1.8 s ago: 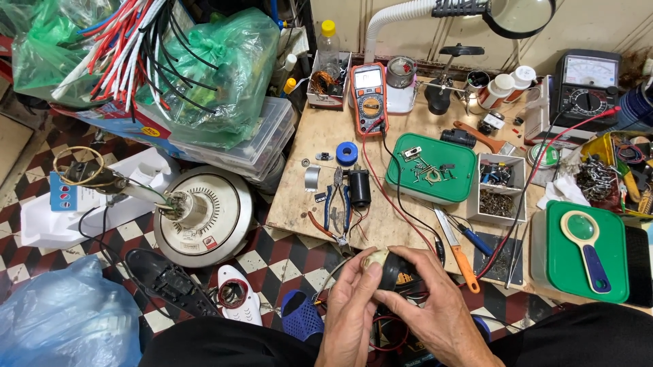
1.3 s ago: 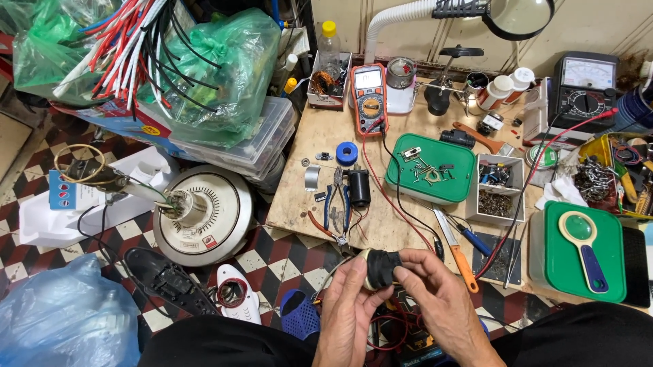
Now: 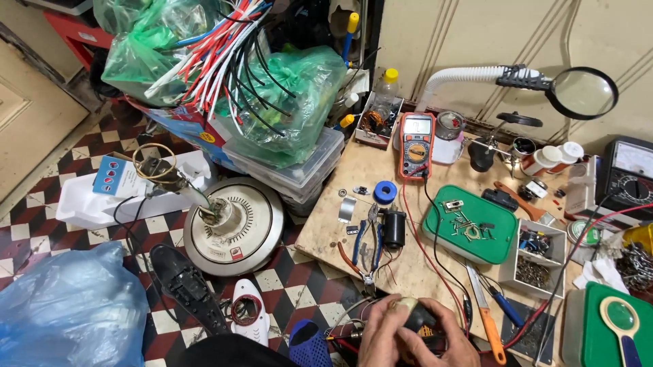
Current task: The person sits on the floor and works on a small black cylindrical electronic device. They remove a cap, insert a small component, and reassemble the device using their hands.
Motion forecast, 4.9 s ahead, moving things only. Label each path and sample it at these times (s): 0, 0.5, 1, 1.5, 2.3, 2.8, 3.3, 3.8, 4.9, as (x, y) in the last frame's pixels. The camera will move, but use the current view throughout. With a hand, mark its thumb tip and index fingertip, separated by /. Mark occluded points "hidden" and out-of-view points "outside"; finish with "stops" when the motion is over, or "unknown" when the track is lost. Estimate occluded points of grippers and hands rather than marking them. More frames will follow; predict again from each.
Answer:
black and cream round cap: (414, 314) (409, 273) (413, 276) (426, 267) stops
small black rectangular component: (352, 229) (352, 229) (342, 226) (395, 267) (417, 295) (418, 290) (413, 288) (379, 287) (386, 285)
black cylindrical motor with wires: (394, 228) (394, 228) (394, 228) (394, 228) (394, 228) (394, 228) (394, 228) (394, 228) (437, 313)
left hand: (397, 300)/(392, 292) (346, 234)/(344, 223) (348, 233)/(345, 231) (389, 268)/(382, 261) (405, 295)/(410, 279) (409, 299)/(410, 273) (402, 294)/(407, 269) (375, 285)/(375, 277) (374, 286)/(378, 278)
right hand: (402, 329)/(423, 300) (402, 282)/(415, 265) (403, 286)/(423, 270) (429, 285)/(426, 275) (421, 306)/(424, 293) (416, 309)/(429, 284) (409, 308)/(421, 284) (402, 264)/(404, 249) (445, 306)/(416, 293)

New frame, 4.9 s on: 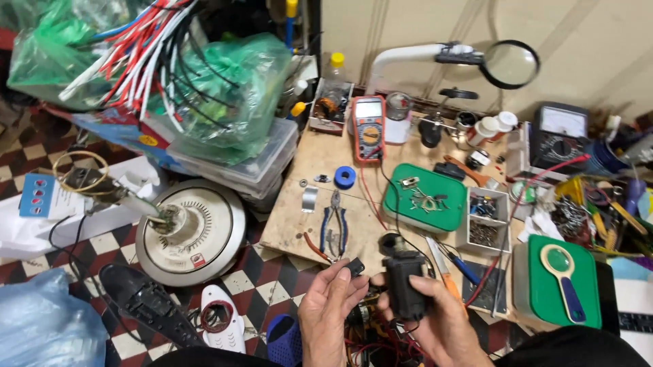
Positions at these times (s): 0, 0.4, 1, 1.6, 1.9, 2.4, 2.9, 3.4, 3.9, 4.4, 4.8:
small black rectangular component: (355, 267) (375, 276) (377, 272) (385, 278) (387, 273) (391, 264) (389, 265) (389, 263) (391, 268) (385, 278) (388, 286)
black cylindrical motor with wires: (406, 285) (405, 293) (399, 291) (406, 291) (400, 295) (403, 292) (402, 297) (397, 302) (409, 306) (411, 311) (411, 316)
left hand: (344, 270)/(348, 262) (364, 276)/(360, 275) (365, 279)/(370, 276) (389, 293)/(373, 270) (411, 297)/(391, 271) (386, 278)/(388, 261) (377, 275)/(383, 258) (386, 284)/(385, 262) (388, 290)/(389, 269) (387, 288)/(382, 281) (397, 297)/(383, 267)
right hand: (412, 278)/(385, 270) (420, 280)/(395, 264) (385, 305)/(411, 257) (387, 311)/(402, 265) (398, 312)/(397, 264) (390, 301)/(406, 263) (389, 294)/(401, 269) (402, 289)/(395, 271) (420, 276)/(389, 275) (414, 298)/(396, 272) (423, 288)/(395, 275)

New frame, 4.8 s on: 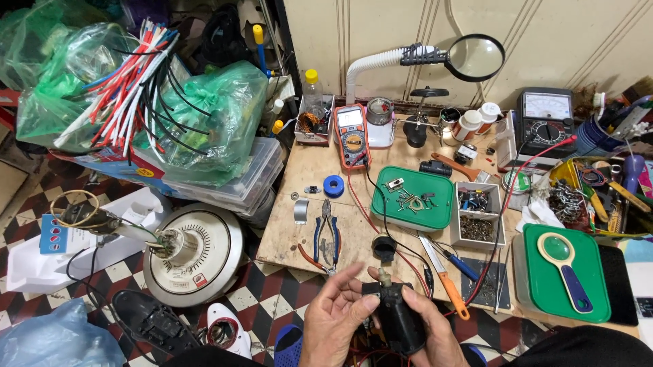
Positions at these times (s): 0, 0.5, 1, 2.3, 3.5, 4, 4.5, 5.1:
small black rectangular component: (369, 290) (365, 300) (363, 305) (360, 282) (369, 281) (374, 295) (378, 300) (381, 304)
black cylindrical motor with wires: (399, 318) (399, 326) (398, 320) (384, 305) (387, 316) (393, 326) (394, 329) (395, 333)
left hand: (376, 299)/(365, 270) (374, 310)/(368, 299) (364, 315)/(353, 292) (355, 291)/(359, 276) (365, 296)/(368, 285) (377, 301)/(377, 284) (370, 299)/(377, 293) (374, 304)/(374, 304)
right hand: (407, 289)/(382, 278) (401, 292)/(362, 292) (395, 310)/(380, 269) (371, 312)/(390, 273) (397, 288)/(372, 283) (400, 291)/(368, 311) (401, 288)/(366, 308) (397, 289)/(362, 310)

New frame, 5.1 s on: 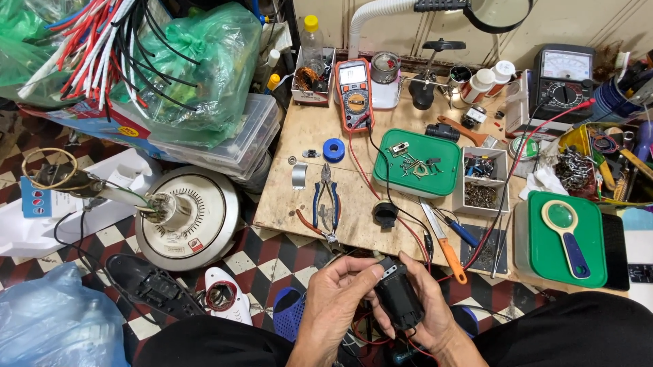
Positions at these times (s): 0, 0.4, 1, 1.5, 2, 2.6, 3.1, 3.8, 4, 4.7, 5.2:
small black rectangular component: (386, 268) (385, 268) (385, 263) (384, 265) (385, 263) (370, 257) (366, 263) (362, 260) (359, 258) (346, 259) (346, 260)
black cylindrical motor with wires: (398, 296) (396, 295) (426, 280) (421, 282) (418, 283) (406, 286) (397, 286) (386, 288) (382, 287) (363, 286) (363, 286)
left hand: (379, 268)/(379, 268) (377, 267)/(379, 264) (378, 283)/(380, 267) (381, 283)/(382, 273) (382, 281)/(384, 260) (362, 263)/(363, 249) (356, 262)/(362, 254) (354, 258)/(353, 247) (349, 258)/(351, 248) (338, 263)/(351, 257) (339, 266)/(350, 257)
right hand: (401, 254)/(364, 273) (399, 254)/(363, 272) (451, 242)/(389, 236) (443, 245)/(386, 241) (440, 245)/(383, 241) (424, 251)/(374, 246) (415, 253)/(371, 245) (388, 264)/(378, 249) (382, 272)/(379, 246) (383, 274)/(374, 247) (361, 294)/(374, 254)

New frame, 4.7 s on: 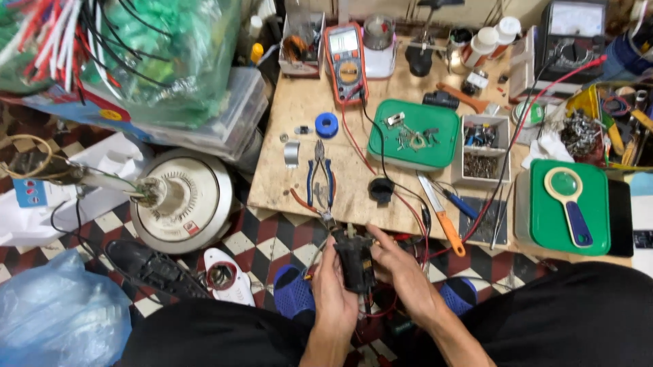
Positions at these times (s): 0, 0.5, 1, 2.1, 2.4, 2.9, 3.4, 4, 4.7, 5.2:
small black rectangular component: (338, 238) (339, 238) (340, 233) (341, 235) (342, 236) (341, 232) (340, 231) (346, 233) (358, 228) (359, 229)
black cylindrical motor with wires: (355, 264) (355, 263) (358, 257) (359, 259) (360, 259) (365, 262) (366, 261) (364, 261) (375, 259) (377, 257)
left hand: (330, 242)/(343, 235) (332, 245)/(344, 235) (331, 241)/(342, 229) (330, 239)/(339, 233) (330, 240)/(336, 234) (328, 237)/(337, 231) (326, 236)/(334, 231) (331, 239)/(342, 232) (356, 249)/(350, 226) (359, 248)/(350, 228)
right hand: (375, 251)/(367, 224) (352, 272)/(367, 231) (353, 266)/(363, 228) (352, 270)/(363, 231) (355, 268)/(362, 232) (366, 262)/(367, 231) (367, 260)/(368, 229) (362, 262)/(365, 228) (381, 245)/(373, 226) (378, 244)/(379, 221)

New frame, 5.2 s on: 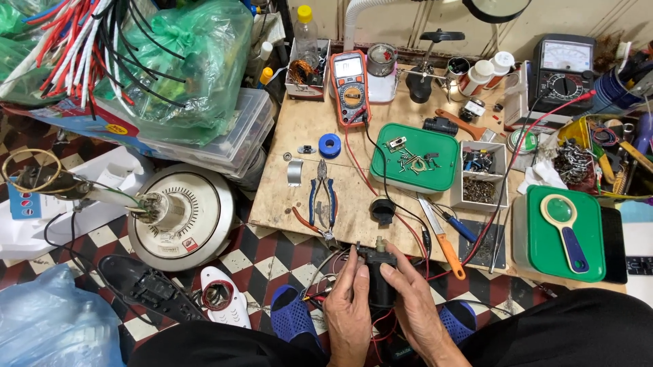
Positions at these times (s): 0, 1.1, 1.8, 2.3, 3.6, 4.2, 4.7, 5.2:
small black rectangular component: (362, 250) (345, 250) (351, 197) stops
black cylindrical motor with wires: (381, 278) (370, 277) (403, 263) (430, 275) (418, 268) (404, 271) (404, 269) (407, 278)
left hand: (364, 269)/(354, 248) (335, 253)/(339, 249) (369, 235)/(380, 235) (419, 256)/(420, 243) (424, 295)/(429, 279) (391, 266)/(394, 253) (415, 281)/(407, 252) (417, 294)/(415, 265)
right hand: (383, 266)/(382, 242) (366, 283)/(378, 238) (396, 276)/(421, 230) (408, 289)/(445, 240) (402, 280)/(417, 237) (382, 280)/(403, 244) (382, 280)/(399, 243) (381, 287)/(407, 249)

